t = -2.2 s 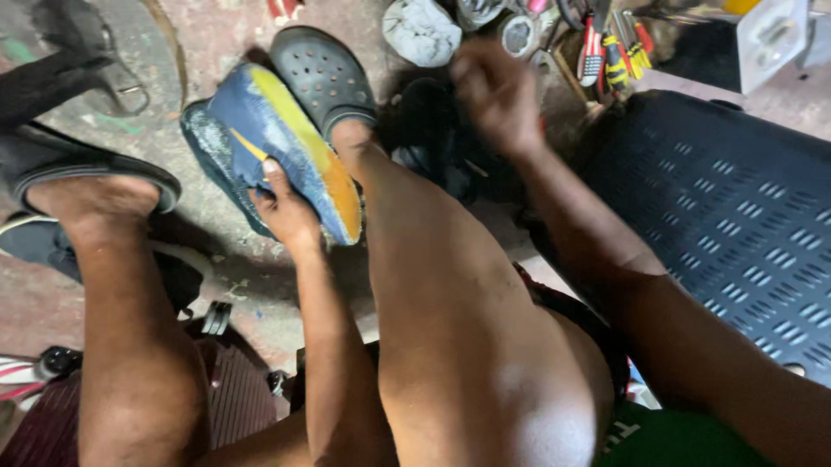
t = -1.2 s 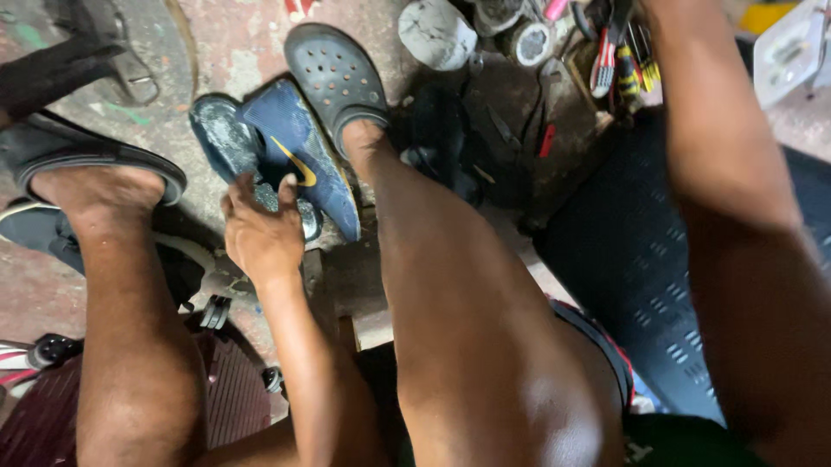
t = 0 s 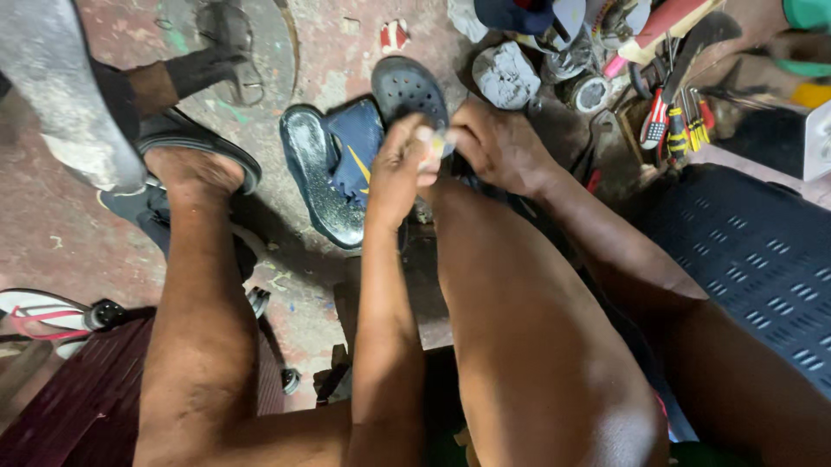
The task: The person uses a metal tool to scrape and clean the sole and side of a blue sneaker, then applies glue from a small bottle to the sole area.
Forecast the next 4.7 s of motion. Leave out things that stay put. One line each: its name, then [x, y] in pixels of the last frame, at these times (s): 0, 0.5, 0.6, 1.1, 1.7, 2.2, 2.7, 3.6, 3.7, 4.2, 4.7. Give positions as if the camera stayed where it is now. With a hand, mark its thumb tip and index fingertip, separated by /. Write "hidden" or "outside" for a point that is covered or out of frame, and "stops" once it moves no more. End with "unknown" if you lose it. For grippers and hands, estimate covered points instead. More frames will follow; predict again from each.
small clear plastic bottle: [435, 145] [420, 152] [422, 151] [426, 159] [484, 124] [512, 25] [531, 124] outside outside outside outside
left hand: [426, 127]/[427, 113] [389, 106]/[432, 146] [386, 107]/[433, 146] [402, 110]/[430, 135] [483, 98]/[492, 83] [163, 196]/[215, 174] outside unknown
right hand: [441, 132]/[451, 121] [449, 157]/[423, 151] [445, 148]/[430, 141] [438, 74]/[440, 39] [452, 166]/[430, 121] [511, 45]/[498, 7] [688, 120]/[723, 51] outside outside outside outside

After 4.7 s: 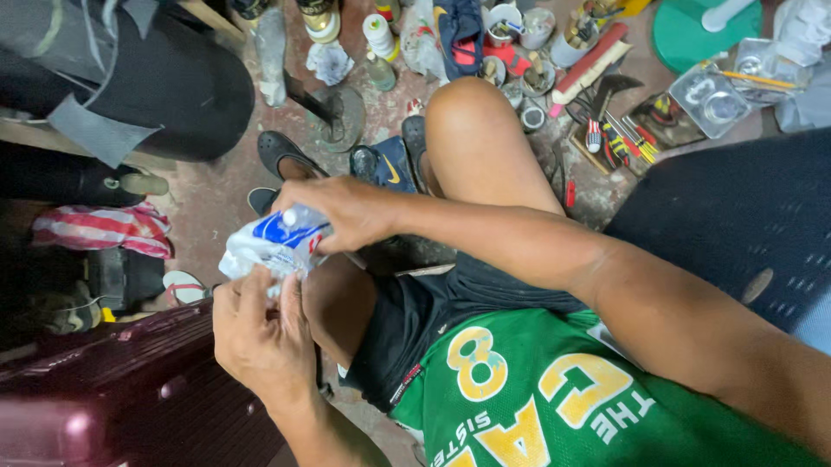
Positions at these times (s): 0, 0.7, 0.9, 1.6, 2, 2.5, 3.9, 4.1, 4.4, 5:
small clear plastic bottle: [301, 218] [304, 220] [303, 230] [302, 241] [299, 242] [305, 239] [306, 171] [287, 160] [291, 190] [330, 208]
white and blue plastic packet: [270, 246] [282, 259] [289, 263] [288, 275] [286, 272] [282, 278] hidden hidden hidden hidden
small white cotton wad: hidden hidden hidden hidden hidden hidden hidden hidden [271, 161] [311, 168]
left hand: [295, 270]/[268, 260] [288, 279]/[271, 278] [288, 278]/[274, 280] [260, 277]/[250, 275] [260, 285]/[248, 280] [221, 308]/[221, 303] outside outside [258, 168]/[262, 149] [303, 175]/[311, 159]
right hand: [309, 253]/[278, 210] [315, 283]/[274, 225] [309, 270]/[275, 236] [307, 275]/[276, 245] [306, 286]/[271, 245] [306, 273]/[285, 239] [297, 167]/[287, 157] [286, 180]/[276, 155] [291, 203]/[273, 168] [321, 183]/[285, 149]

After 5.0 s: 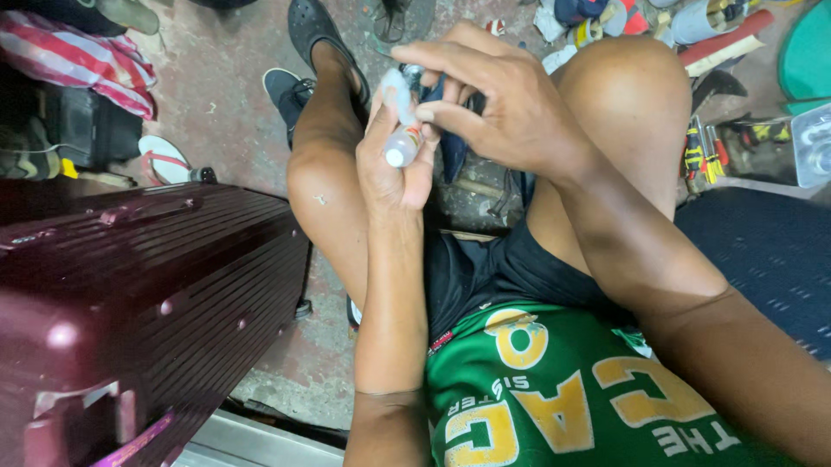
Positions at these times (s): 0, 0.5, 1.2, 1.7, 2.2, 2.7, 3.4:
small clear plastic bottle: [404, 145] [413, 157] [398, 138] [435, 124] [415, 137] [412, 140] [419, 134]
small white cotton wad: [396, 88] [420, 104] [450, 83] [470, 70] [447, 105] stops
left hand: [386, 95]/[397, 76] [400, 97]/[417, 84] [358, 95]/[390, 96] [446, 122]/[436, 81] [444, 127]/[412, 97] [428, 143]/[410, 130] [452, 113]/[431, 97]
right hand: [425, 120]/[400, 62] [417, 93]/[411, 89] [453, 81]/[453, 86] [456, 56]/[448, 49] [439, 97]/[428, 86] [441, 108]/[422, 104] [458, 107]/[437, 104]

